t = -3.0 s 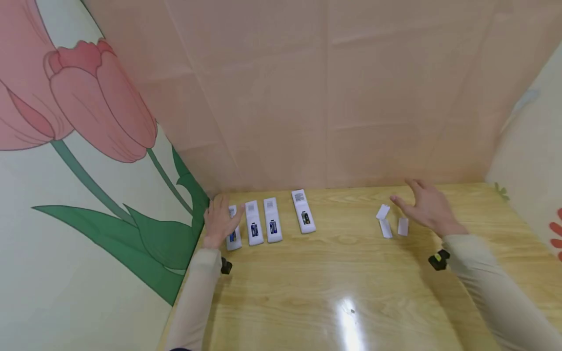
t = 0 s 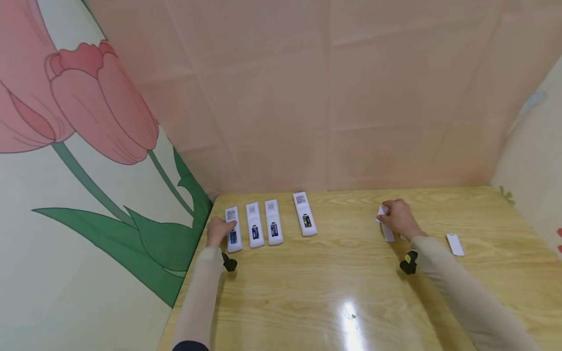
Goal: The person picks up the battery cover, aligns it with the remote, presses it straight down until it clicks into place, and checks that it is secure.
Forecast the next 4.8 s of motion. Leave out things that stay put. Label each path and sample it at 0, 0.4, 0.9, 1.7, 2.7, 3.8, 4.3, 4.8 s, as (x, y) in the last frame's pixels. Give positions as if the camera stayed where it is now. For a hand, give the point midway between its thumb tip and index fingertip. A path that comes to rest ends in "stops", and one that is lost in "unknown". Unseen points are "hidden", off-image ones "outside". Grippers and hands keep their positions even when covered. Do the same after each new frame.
white remote control: (233, 229) (233, 230) (232, 230) (233, 231) (234, 227) (244, 224) (250, 225) (255, 225)
white battery cover: (381, 212) (380, 213) (381, 214) (381, 213) (380, 212) (373, 212) (368, 210) (364, 211)
left hand: (242, 226) (241, 225) (237, 228) (237, 227) (238, 220) (248, 215) (254, 215) (260, 216)
right hand: (390, 211) (389, 211) (391, 209) (392, 205) (393, 204) (387, 204) (382, 203) (377, 203)

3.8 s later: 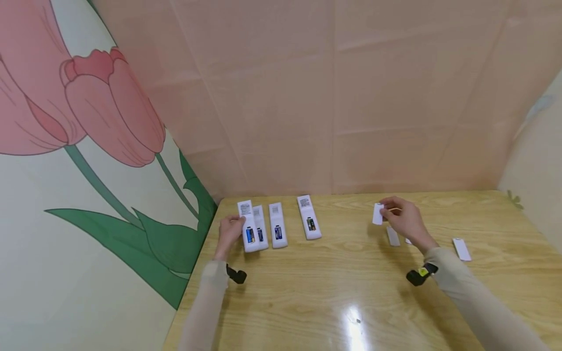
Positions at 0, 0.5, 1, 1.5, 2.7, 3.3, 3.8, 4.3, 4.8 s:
white remote control: (249, 226) (254, 227) (260, 227) (269, 228) (291, 225) (301, 224) (309, 223) (315, 224) (316, 224)
white battery cover: (378, 214) (373, 213) (368, 214) (363, 213) (358, 215) (354, 216) (351, 217) stops
left hand: (252, 217) (258, 218) (264, 218) (274, 218) (296, 214) (306, 212) (314, 211) (320, 214) (321, 212)
right hand: (391, 206) (386, 205) (382, 206) (377, 205) (370, 207) (367, 208) (363, 209) stops

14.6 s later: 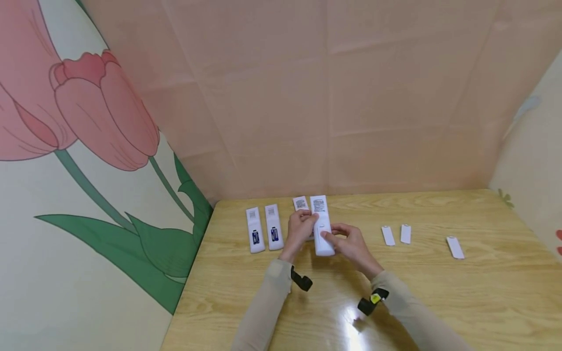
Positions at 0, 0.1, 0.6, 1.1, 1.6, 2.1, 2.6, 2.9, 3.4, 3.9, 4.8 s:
white remote control: (321, 224) (321, 224) (312, 225) (301, 229) (291, 230) (280, 231) (270, 230) (264, 229) (252, 228) (241, 226) (229, 227)
white battery cover: (323, 239) (322, 239) (314, 239) (303, 242) (293, 243) (282, 243) (273, 243) (267, 242) (254, 241) (243, 239) (232, 238)
left hand: (326, 214) (326, 213) (317, 215) (307, 219) (295, 220) (284, 222) (274, 222) (267, 221) (255, 222) (245, 220) (233, 222)
right hand: (335, 231) (334, 230) (326, 231) (317, 241) (310, 244) (298, 245) (289, 244) (284, 244) (271, 244) (260, 241) (250, 243)

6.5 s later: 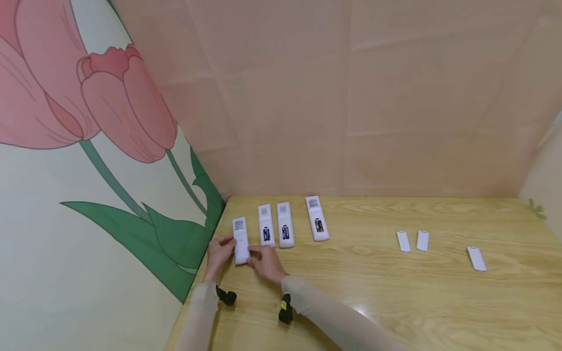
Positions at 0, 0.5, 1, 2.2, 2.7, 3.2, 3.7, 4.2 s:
left hand: (245, 239) (245, 241) (243, 235) (260, 226) (263, 223) (267, 220) (270, 220) (273, 221)
right hand: (257, 255) (257, 255) (260, 255) (296, 240) (313, 232) (326, 226) (344, 218) (358, 214)

